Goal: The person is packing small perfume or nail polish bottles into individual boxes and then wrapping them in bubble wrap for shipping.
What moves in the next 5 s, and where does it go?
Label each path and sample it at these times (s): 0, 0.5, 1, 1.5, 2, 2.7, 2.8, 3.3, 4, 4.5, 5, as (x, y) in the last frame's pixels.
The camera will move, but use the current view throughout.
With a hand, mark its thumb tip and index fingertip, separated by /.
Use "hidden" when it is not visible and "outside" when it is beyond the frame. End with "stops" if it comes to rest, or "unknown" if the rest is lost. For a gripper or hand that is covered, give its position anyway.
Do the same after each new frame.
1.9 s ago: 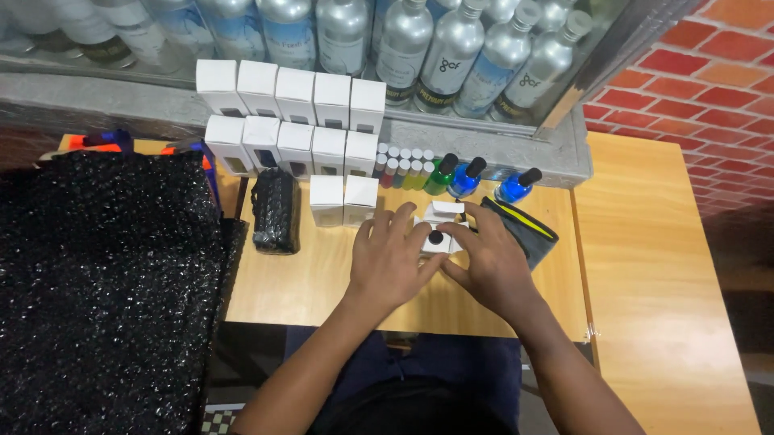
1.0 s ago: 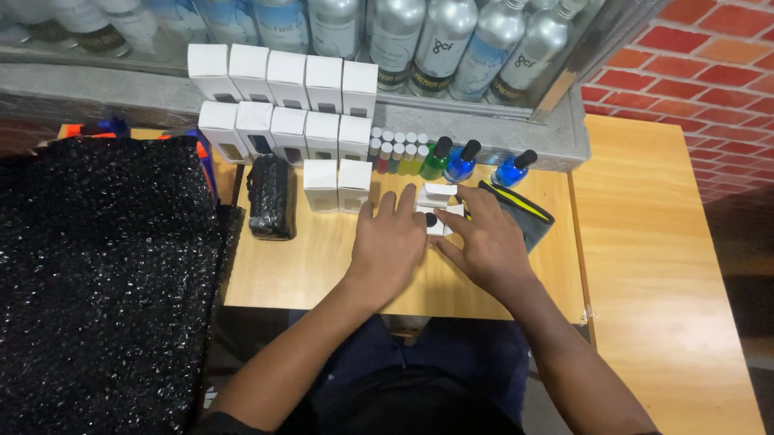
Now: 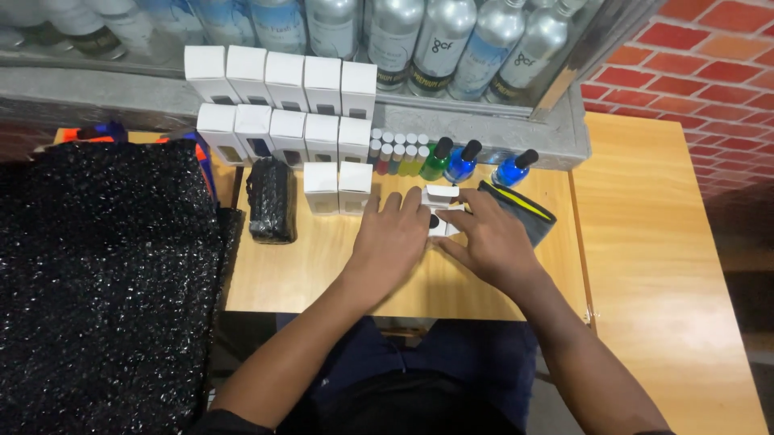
left hand: (423, 238)/(419, 216) (430, 242)/(423, 227) (426, 248)/(424, 222) (432, 255)/(425, 217) (436, 252)/(428, 229) (427, 243)/(421, 216) (424, 249)/(421, 214) (428, 251)/(417, 215) (428, 247)/(417, 212) stops
right hand: (439, 239)/(442, 216) (441, 241)/(441, 213) (437, 239)/(431, 211) (436, 236)/(442, 214) (449, 217)/(449, 211) (439, 233)/(434, 223) (435, 238)/(429, 224) (436, 234)/(430, 228) (435, 233)/(436, 226) (436, 230)/(445, 221) (437, 232)/(452, 222)

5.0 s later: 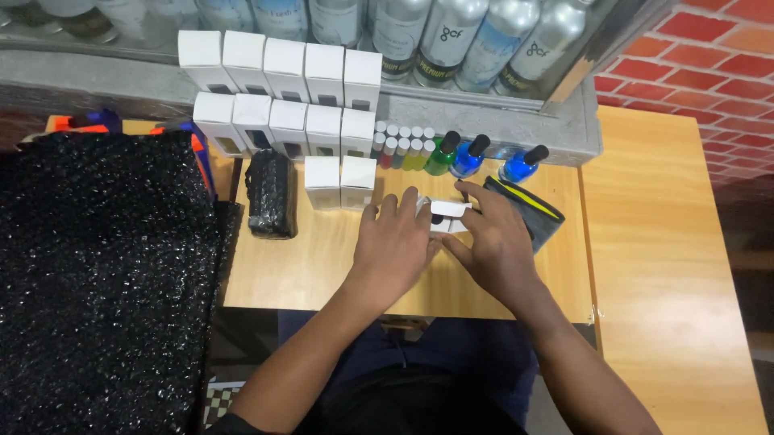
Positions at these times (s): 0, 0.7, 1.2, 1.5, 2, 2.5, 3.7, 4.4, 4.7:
left hand: (435, 242)/(423, 210) (428, 250)/(419, 214) (415, 236)/(410, 236) (409, 230)/(412, 226) (417, 228)/(413, 220) (414, 235)/(417, 213) (418, 230)/(417, 215) (429, 237)/(413, 217) (428, 238)/(425, 218)
right hand: (442, 231)/(458, 221) (436, 230)/(448, 221) (443, 235)/(447, 222) (438, 233)/(447, 214) (439, 232)/(452, 221) (435, 232)/(447, 214) (437, 232)/(447, 219) (438, 233)/(442, 214) (438, 230)/(440, 221)

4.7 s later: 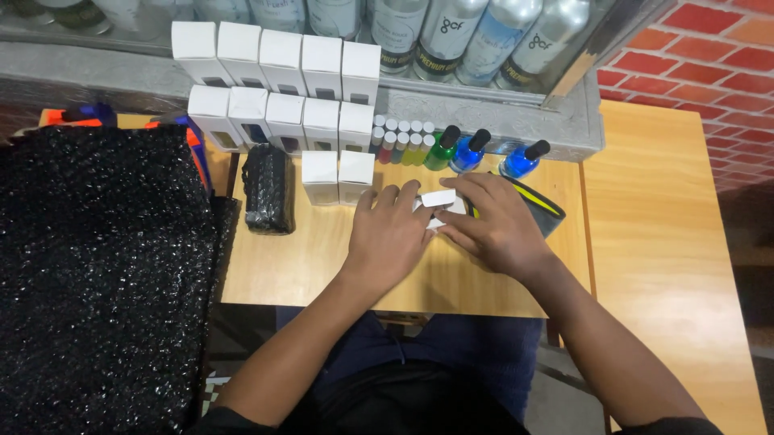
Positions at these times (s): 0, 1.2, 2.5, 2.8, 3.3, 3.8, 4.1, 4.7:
left hand: (427, 233)/(424, 212) (427, 240)/(417, 216) (439, 228)/(425, 203) (445, 225)/(422, 209) (427, 225)/(413, 213) (423, 231)/(414, 218) (416, 229)/(420, 212) (416, 233)/(419, 210)
right hand: (438, 225)/(439, 216) (444, 235)/(453, 214) (449, 216)/(443, 191) (448, 216)/(443, 205) (445, 219)/(442, 205) (446, 219)/(443, 207) (450, 223)/(451, 213) (444, 217)/(448, 213)

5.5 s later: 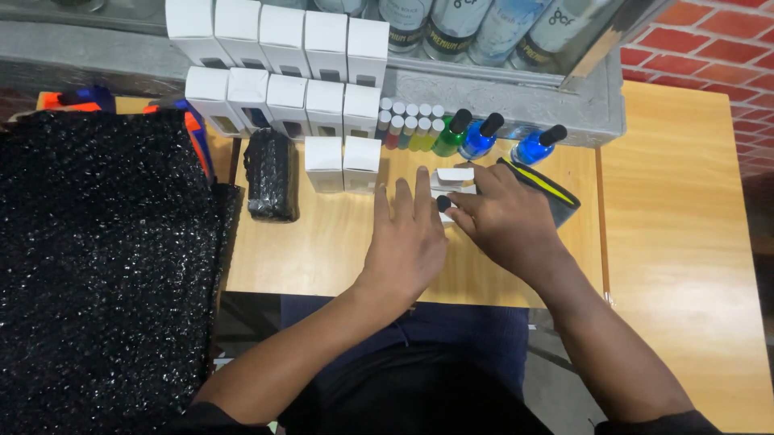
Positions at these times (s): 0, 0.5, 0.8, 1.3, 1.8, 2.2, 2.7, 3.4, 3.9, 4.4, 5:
left hand: (438, 231)/(425, 199) (423, 224)/(422, 203) (439, 219)/(428, 208) (441, 212)/(423, 215) (439, 221)/(430, 199) (436, 222)/(429, 201) (435, 221)/(426, 202) (438, 220)/(431, 197) (439, 219)/(430, 199) (445, 214)/(425, 205) (447, 220)/(433, 203)
right hand: (453, 208)/(457, 200) (455, 209)/(457, 197) (456, 212)/(457, 201) (454, 212)/(448, 199) (451, 211)/(436, 198) (448, 212)/(436, 201) (459, 225)/(435, 210) (450, 221)/(431, 211) (452, 222)/(451, 199) (453, 212)/(462, 205) (457, 211)/(457, 207)

